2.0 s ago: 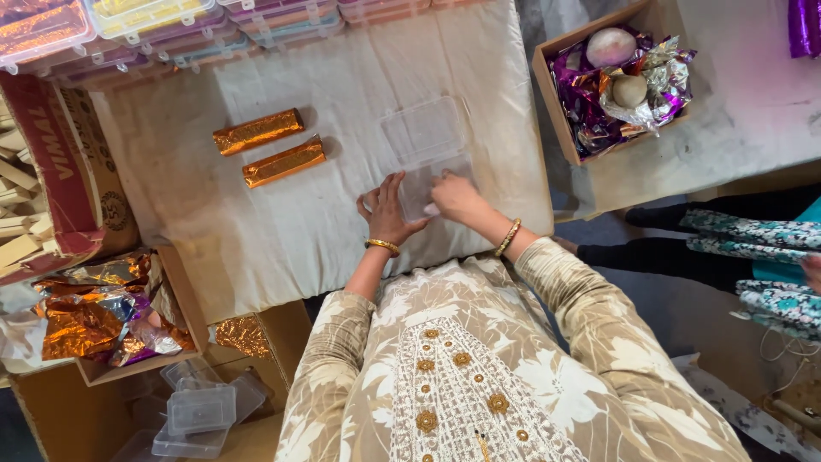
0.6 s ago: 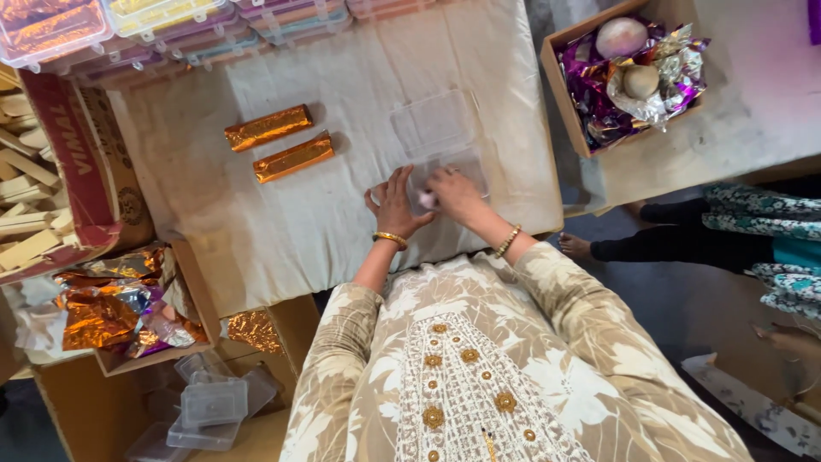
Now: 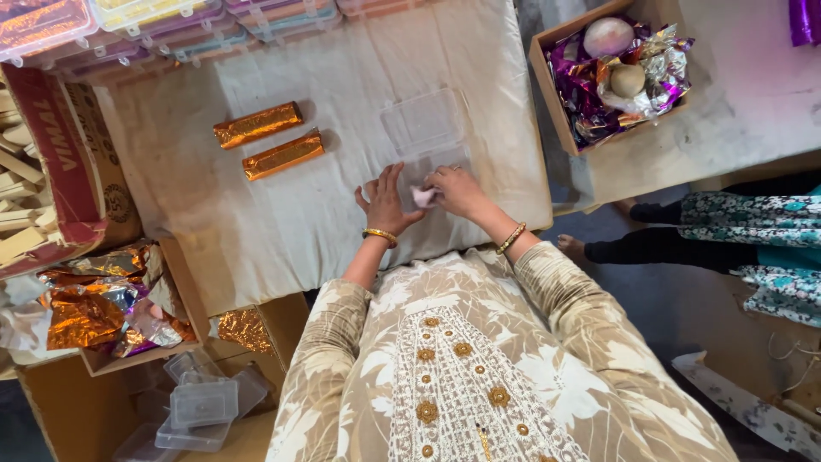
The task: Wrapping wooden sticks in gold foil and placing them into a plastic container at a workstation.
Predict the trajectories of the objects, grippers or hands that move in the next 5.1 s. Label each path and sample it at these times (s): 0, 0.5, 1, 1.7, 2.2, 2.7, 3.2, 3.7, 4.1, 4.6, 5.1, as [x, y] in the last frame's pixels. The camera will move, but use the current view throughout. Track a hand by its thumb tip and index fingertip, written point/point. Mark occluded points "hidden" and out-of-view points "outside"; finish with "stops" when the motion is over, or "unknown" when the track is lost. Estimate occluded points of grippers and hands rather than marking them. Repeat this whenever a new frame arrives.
clear plastic hinged container: [428, 146] [426, 142] [419, 101] [433, 123] [431, 117] [391, 81] [414, 84] [417, 91] [414, 126] [421, 124] [421, 124]
pink wiping cloth: [423, 196] [471, 143] [442, 128] [454, 70] [460, 65] [424, 146] [467, 74] [452, 106] [494, 141] [518, 145] [518, 145]
left hand: [426, 218]/[401, 166] [437, 203]/[451, 193] [436, 120]/[441, 99] [413, 134]/[433, 115] [420, 137]/[438, 115] [364, 109]/[383, 91] [393, 126]/[410, 134] [436, 166]/[435, 154] [427, 184]/[421, 179] [392, 181]/[364, 159] [312, 170]/[295, 156]
right hand: [435, 198]/[427, 185] [491, 144]/[489, 131] [453, 148]/[454, 126] [459, 90]/[456, 80] [466, 87]/[460, 88] [431, 151]/[436, 121] [469, 85]/[470, 64] [455, 119]/[446, 104] [498, 147]/[500, 122] [454, 87]/[472, 61] [436, 122]/[436, 98]

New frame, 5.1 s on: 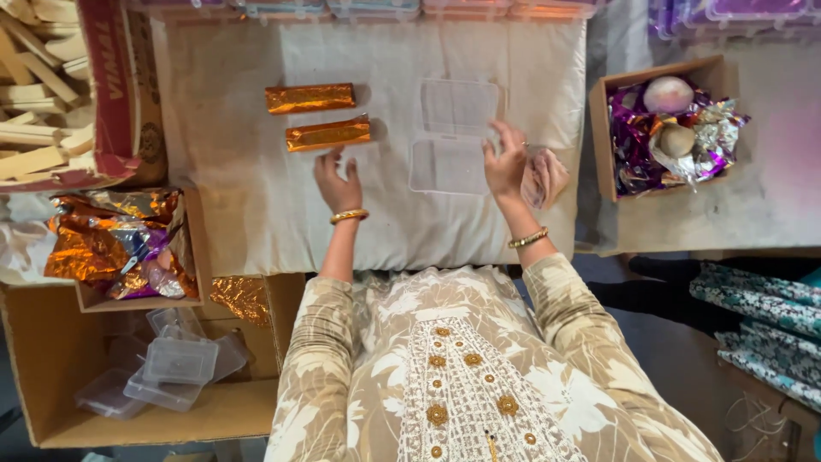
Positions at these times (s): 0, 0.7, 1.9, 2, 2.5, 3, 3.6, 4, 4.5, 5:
gold foil-wrapped stick: [327, 133] [320, 152] [375, 166] [400, 163] [480, 179] [468, 192] [459, 196] stops
gold foil-wrapped stick: [310, 98] [310, 98] [310, 98] [310, 98] [310, 98] [310, 98] [314, 115] [310, 119] [322, 143] [427, 150]
left hand: [353, 162]/[341, 146] [334, 174]/[332, 164] [390, 177]/[389, 152] [410, 172]/[411, 148] [442, 172]/[422, 155] [426, 182]/[412, 168] [332, 146]/[328, 137] [307, 135]/[316, 130] [321, 158]/[323, 141] [432, 171]/[426, 143]
right hand: [484, 144]/[491, 122] [335, 156]/[324, 137] [398, 183]/[391, 160] [421, 180]/[416, 154] [484, 192]/[483, 171] [478, 206]/[474, 181] [333, 119]/[322, 106] [320, 118]/[314, 104] [330, 155]/[325, 137] [450, 165]/[450, 149]

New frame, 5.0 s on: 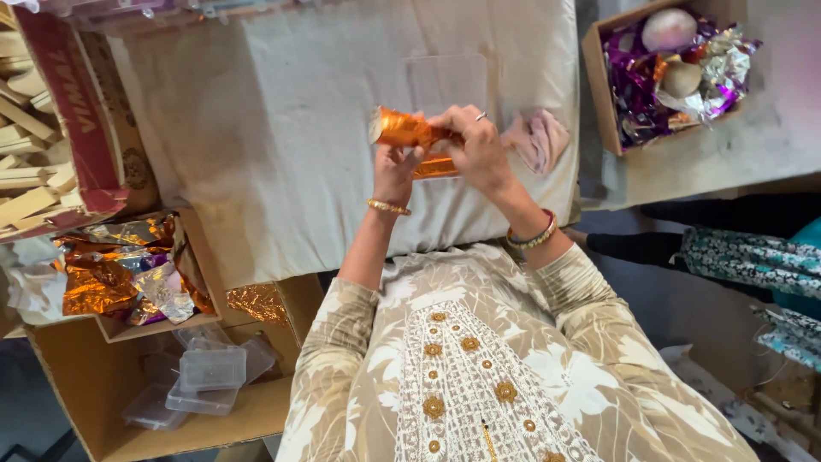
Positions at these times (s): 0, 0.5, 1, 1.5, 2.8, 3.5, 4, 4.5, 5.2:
clear plastic hinged container: [446, 109] [446, 109] [446, 109] [446, 109] outside outside stops
pink wiping cloth: [538, 139] [538, 139] [538, 139] [538, 139] [538, 139] [538, 139] [531, 131] [517, 111] [398, 105]
gold foil-wrapped stick: [439, 167] [439, 167] [439, 167] [439, 167] outside outside stops
gold foil-wrapped stick: [413, 130] [442, 145] [447, 144] [458, 147] outside hidden hidden hidden outside
left hand: [422, 150]/[411, 123] [412, 161]/[400, 147] [418, 157]/[407, 142] [392, 105]/[391, 95] [423, 161]/[420, 148] [411, 175]/[409, 167] [414, 181]/[412, 171] [372, 197]/[371, 185] outside
right hand: [438, 142]/[436, 126] [460, 146]/[456, 132] [459, 142]/[454, 133] [525, 89]/[531, 73] outside outside [516, 154]/[541, 119] [538, 130]/[528, 112] [356, 176]/[351, 110]

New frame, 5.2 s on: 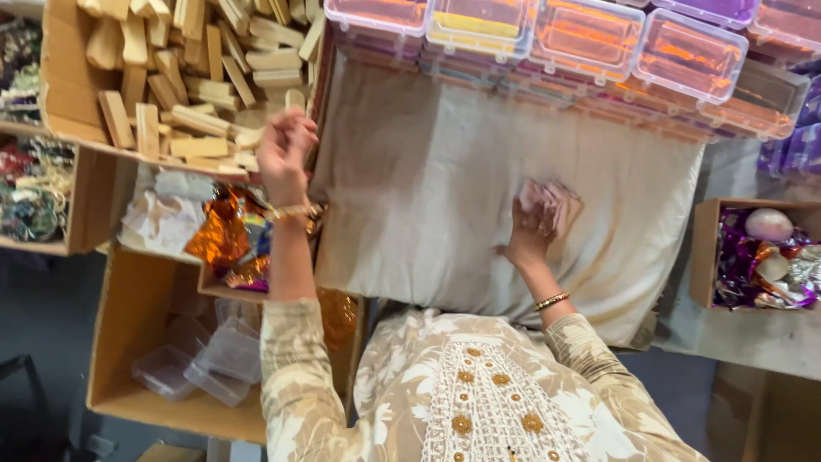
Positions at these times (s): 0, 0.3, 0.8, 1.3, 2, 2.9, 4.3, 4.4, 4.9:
pink wiping cloth: [546, 207] [541, 196] [542, 187] [547, 194] [535, 198] stops
pale wooden stick: hidden hidden hidden hidden [466, 262] [535, 248] [545, 219] stops
pale wooden stick: hidden hidden hidden hidden [536, 268] hidden [599, 223] stops
left hand: [304, 125]/[298, 110] outside outside [287, 6]/outside [487, 270]/[478, 264] [476, 372]/[487, 371] [418, 282]/[431, 271] [420, 268]/[432, 257] [428, 288]/[437, 276]
right hand: [493, 250]/[518, 199] [485, 250]/[506, 195] [489, 242]/[507, 186] [493, 243]/[511, 190] [493, 275]/[493, 236] [542, 257]/[542, 235] [611, 341]/[626, 341] [607, 334]/[619, 338] [665, 337]/[683, 334]

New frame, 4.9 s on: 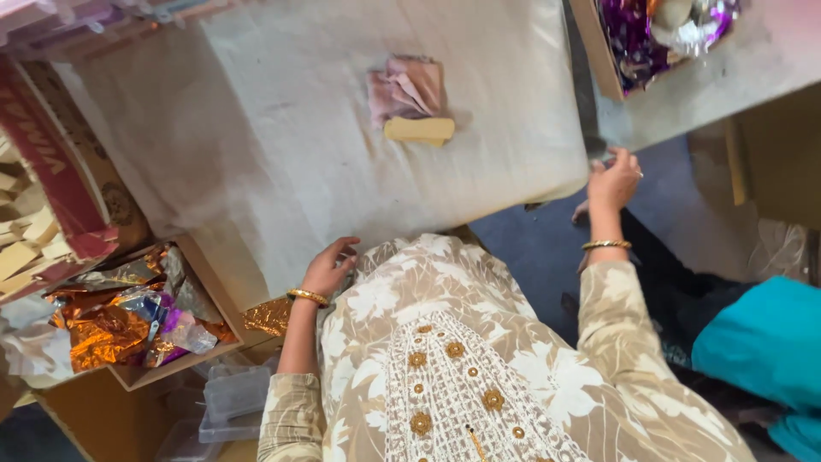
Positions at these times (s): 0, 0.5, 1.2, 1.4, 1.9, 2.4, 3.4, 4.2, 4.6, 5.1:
pink wiping cloth: [407, 89] [413, 95] [404, 87] [399, 88] [492, 94] [493, 93] [415, 97] [423, 83] [405, 124] [414, 80]
pale wooden stick: [418, 128] [420, 138] [406, 138] [406, 138] [444, 102] [412, 93] [395, 112] [410, 112] [390, 90] [401, 107]
left hand: [354, 257]/[358, 240] [400, 155]/[400, 143] [375, 164]/[372, 154] [382, 168]/[381, 160] [429, 123]/[438, 103] [399, 121]/[390, 92] [390, 132]/[384, 116] [411, 125]/[399, 103] [384, 105]/[390, 86] [410, 119]/[392, 97]
right hand: [595, 164]/[609, 152] [438, 108]/[438, 93] [382, 128]/[398, 94] [387, 105]/[382, 96] [489, 107]/[504, 99] [500, 113]/[491, 86] [428, 114]/[400, 99] [424, 101]/[424, 72] [417, 143]/[401, 117] [420, 112]/[408, 69]

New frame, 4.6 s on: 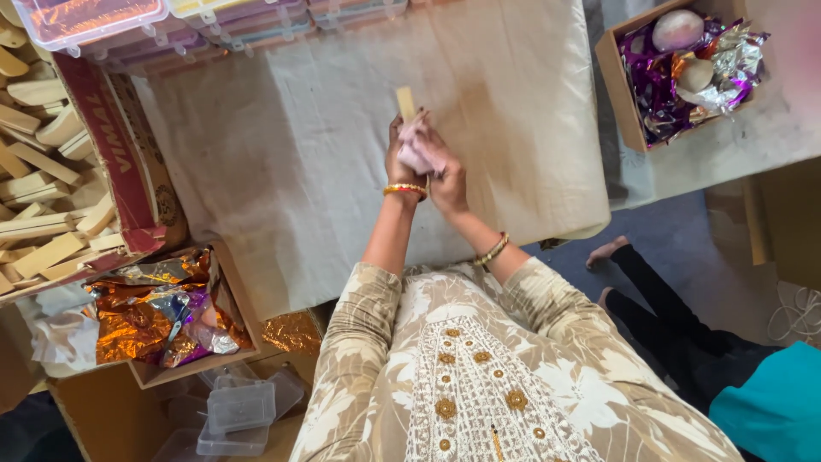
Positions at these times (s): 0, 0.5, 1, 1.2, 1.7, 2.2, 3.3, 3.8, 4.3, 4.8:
pink wiping cloth: [418, 146] [429, 109] [432, 112] [437, 110] [413, 115] [387, 151] [371, 141] [357, 156] [453, 126] [466, 146]
pale wooden stick: [408, 113] [416, 129] [417, 125] [422, 140] [405, 137] [368, 140] [353, 112] [316, 133] [344, 133] [335, 139]
left hand: [401, 126]/[409, 110] [424, 140]/[409, 120] [426, 138]/[409, 116] [423, 147]/[410, 121] [417, 152]/[399, 130] [372, 136]/[353, 121] [361, 143]/[334, 105] [323, 147]/[329, 130] [350, 134]/[334, 114] [427, 191]/[427, 177]
right hand: [428, 162]/[416, 137] [435, 134]/[427, 94] [427, 132]/[434, 98] [438, 128]/[430, 100] [413, 135]/[414, 101] [387, 171]/[381, 139] [365, 160]/[367, 120] [363, 167]/[347, 140] [454, 141]/[451, 114] [457, 152]/[460, 124]

